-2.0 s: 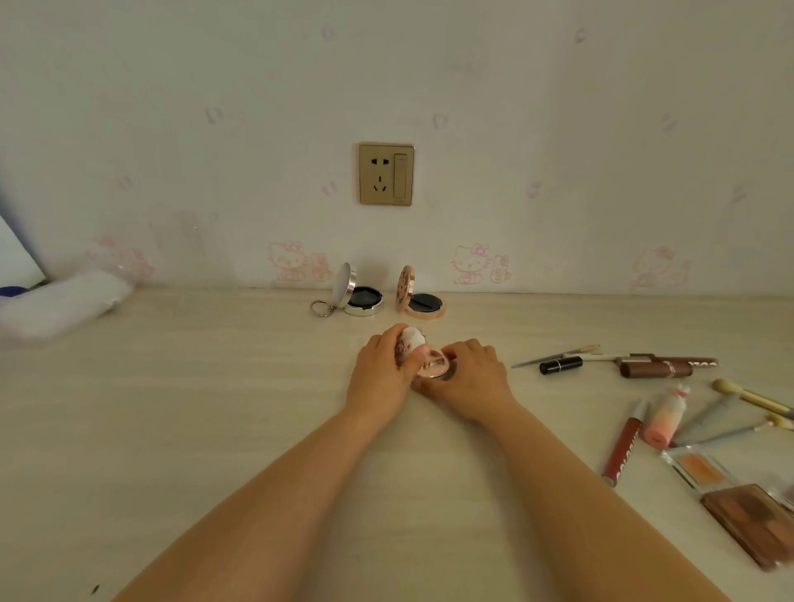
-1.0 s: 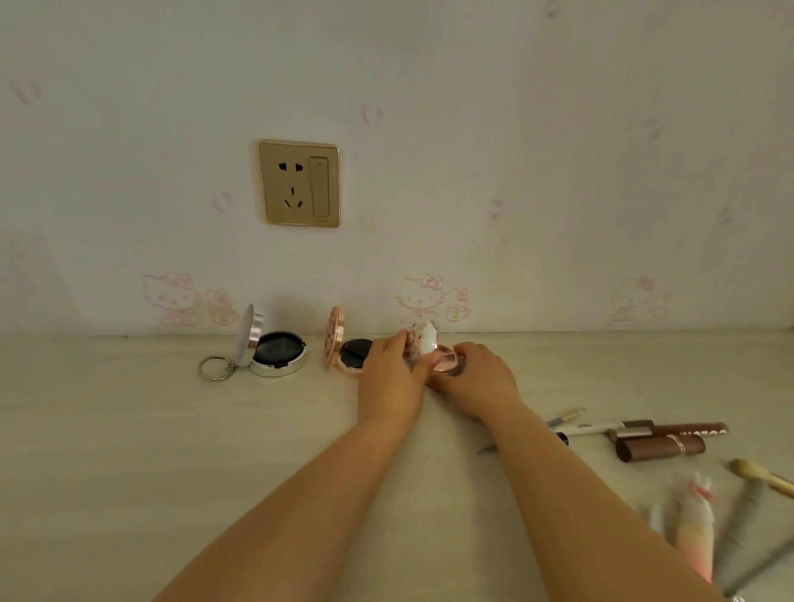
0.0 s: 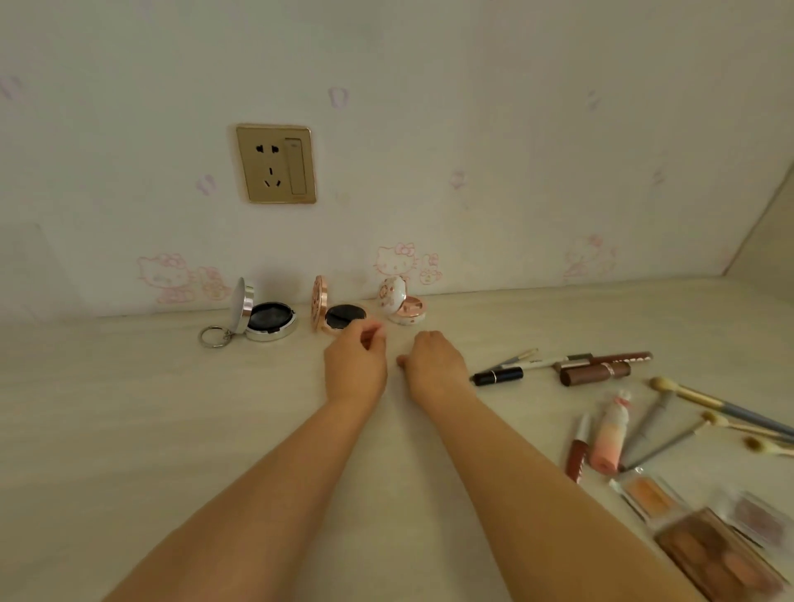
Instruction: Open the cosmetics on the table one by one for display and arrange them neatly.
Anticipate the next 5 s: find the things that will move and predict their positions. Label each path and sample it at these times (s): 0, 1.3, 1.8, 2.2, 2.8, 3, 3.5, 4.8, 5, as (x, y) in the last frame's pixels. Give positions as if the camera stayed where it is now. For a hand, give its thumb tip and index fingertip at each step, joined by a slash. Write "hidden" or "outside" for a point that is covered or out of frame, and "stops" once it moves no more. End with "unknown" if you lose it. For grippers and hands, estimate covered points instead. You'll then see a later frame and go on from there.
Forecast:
brown eyeshadow palette: (720, 559) (725, 560) (621, 486) (329, 415) (305, 460) (282, 455) (259, 457) (261, 441) (265, 448)
left hand: (380, 330)/(382, 324) (682, 547)/(695, 505) (591, 483)/(591, 456) (344, 433)/(330, 387) (332, 513)/(306, 415) (324, 494)/(276, 412) (301, 470)/(261, 406) (287, 452)/(248, 393) (284, 450)/(245, 394)
right hand: (403, 349)/(417, 341) (696, 572)/(764, 548) (595, 476)/(637, 444) (347, 357)/(319, 405) (300, 410)/(257, 431) (294, 398)/(248, 447) (267, 425)/(229, 471) (290, 427)/(237, 452) (287, 413)/(270, 402)

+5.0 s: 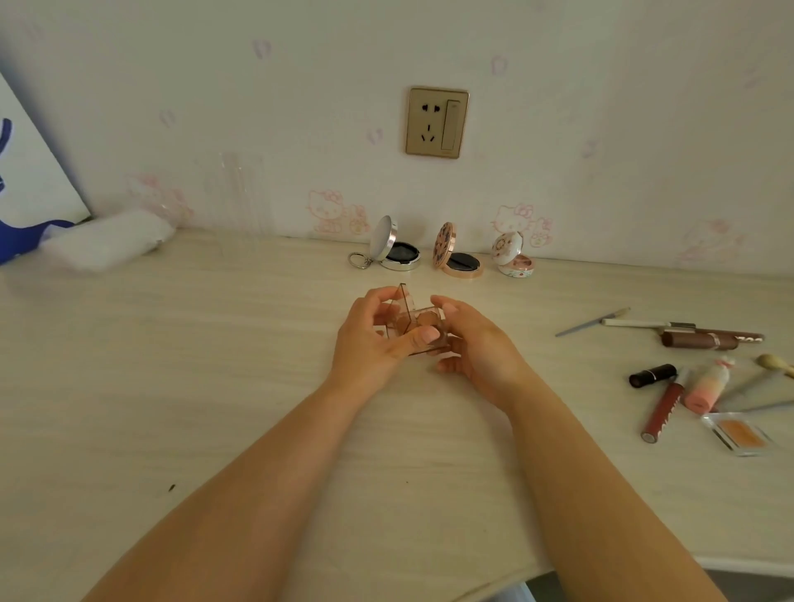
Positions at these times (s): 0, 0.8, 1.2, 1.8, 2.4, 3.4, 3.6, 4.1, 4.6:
brown eyeshadow palette: (423, 326) (426, 330) (425, 334) (408, 322) (388, 294) stops
left hand: (438, 329)/(407, 290) (392, 302)/(387, 296) (380, 307)/(392, 314) (373, 302)/(366, 285) (363, 284)/(352, 262) (425, 330)/(429, 332) (518, 366)/(523, 375) (769, 442)/(743, 398) (788, 457)/(747, 382)
right hand: (438, 308)/(423, 299) (429, 340)/(444, 304) (424, 346)/(443, 305) (410, 329)/(431, 301) (391, 300)/(407, 280) (461, 344)/(448, 346) (572, 380)/(557, 377) outside/(791, 440) (793, 452)/(773, 425)

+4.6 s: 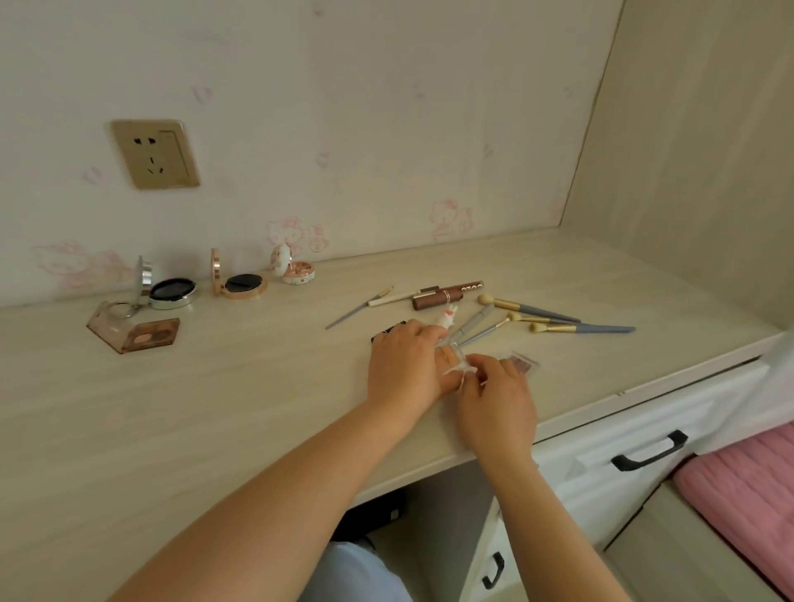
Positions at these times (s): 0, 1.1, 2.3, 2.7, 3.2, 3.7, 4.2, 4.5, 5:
orange eyeshadow in clear square case: (452, 359) (185, 360) (187, 369) (183, 371) (193, 365) (212, 364) (224, 341) (224, 330) (226, 328)
left hand: (473, 369)/(447, 322) (200, 369)/(168, 329) (188, 358)/(195, 356) (183, 360)/(195, 364) (161, 356)/(184, 379) (186, 338)/(199, 360) (190, 317)/(203, 344) (187, 309)/(200, 335) (189, 309)/(201, 335)
right hand: (474, 365)/(467, 349) (204, 363)/(186, 364) (200, 365)/(196, 389) (199, 367)/(186, 387) (201, 364)/(202, 337) (214, 376)/(224, 342) (232, 341)/(235, 319) (233, 331)/(238, 310) (236, 328)/(247, 310)

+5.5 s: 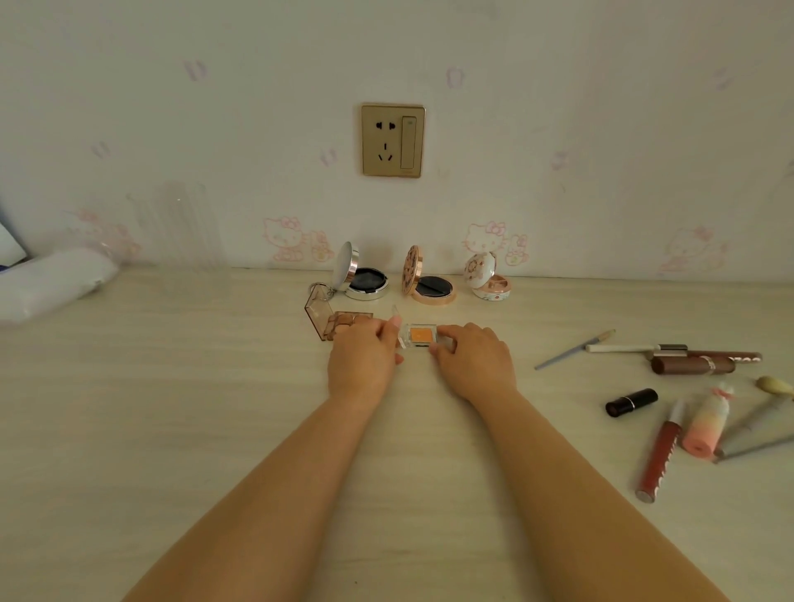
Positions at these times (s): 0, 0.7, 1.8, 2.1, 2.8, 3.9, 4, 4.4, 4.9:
mauve eyeshadow in clear square case: outside outside outside outside outside (429, 361) (420, 354) (420, 357) (423, 364)
left hand: (393, 313)/(398, 337) (392, 364)/(391, 360) (415, 353)/(396, 342) (406, 352)/(391, 334) outside (442, 373)/(436, 336) (433, 365)/(426, 333) (437, 368)/(421, 331) (432, 369)/(418, 339)
right hand: (434, 338)/(438, 325) (450, 372)/(447, 355) (437, 355)/(446, 344) (460, 361)/(457, 341) outside (443, 358)/(432, 360) (434, 353)/(421, 354) (430, 362)/(417, 358) (435, 369)/(420, 376)

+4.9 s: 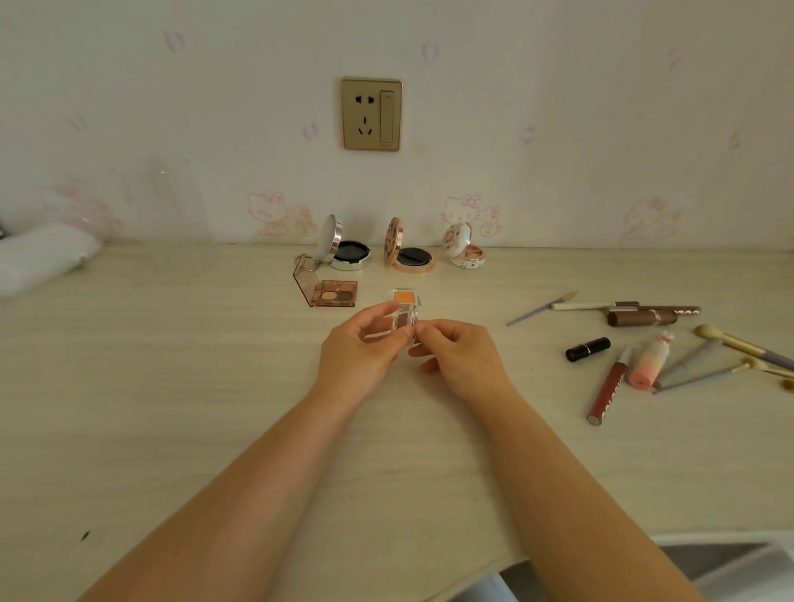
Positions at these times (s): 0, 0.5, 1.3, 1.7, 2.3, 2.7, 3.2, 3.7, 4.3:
mauve eyeshadow in clear square case: (404, 320) (411, 325) (408, 321) (409, 322) (418, 327) (444, 329) (451, 332) (462, 319) (471, 305)
left hand: (413, 323)/(400, 298) (398, 317)/(396, 300) (385, 303)/(388, 296) (380, 302)/(389, 297) (394, 306)/(406, 320) (417, 303)/(425, 320) (420, 314)/(423, 300) (442, 314)/(437, 284) (457, 294)/(449, 268)
right hand: (415, 323)/(402, 329) (426, 324)/(405, 332) (411, 325)/(420, 297) (411, 334)/(416, 294) (418, 333)/(425, 297) (444, 329)/(454, 321) (463, 334)/(477, 348) (467, 326)/(475, 325) (487, 308)/(485, 307)

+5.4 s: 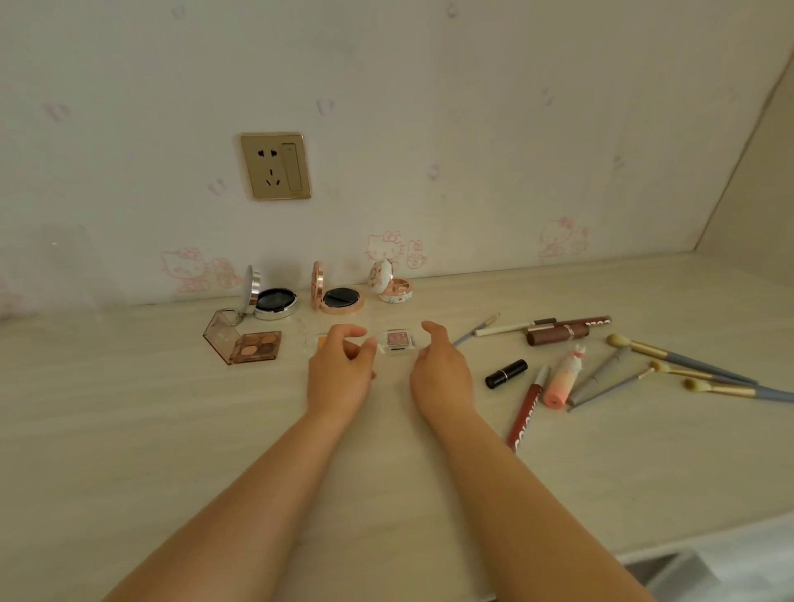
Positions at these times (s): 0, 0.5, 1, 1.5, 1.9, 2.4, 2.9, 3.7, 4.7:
red lip gloss tube with silver cap: (526, 412) (526, 412) (525, 398) (466, 391) (302, 389) (296, 397) (283, 403) (297, 399) (295, 398)
left hand: (372, 336)/(367, 330) (523, 409)/(504, 395) (523, 401)/(489, 399) (443, 399)/(423, 400) (271, 398)/(264, 396) (248, 390)/(253, 427) (245, 394)/(243, 409) (263, 404)/(258, 407) (256, 404)/(249, 415)
right hand: (428, 352)/(424, 317) (541, 399)/(522, 389) (543, 410)/(527, 391) (525, 370)/(511, 372) (347, 357)/(345, 392) (341, 368)/(335, 386) (329, 375)/(326, 400) (341, 370)/(332, 383) (342, 369)/(332, 381)

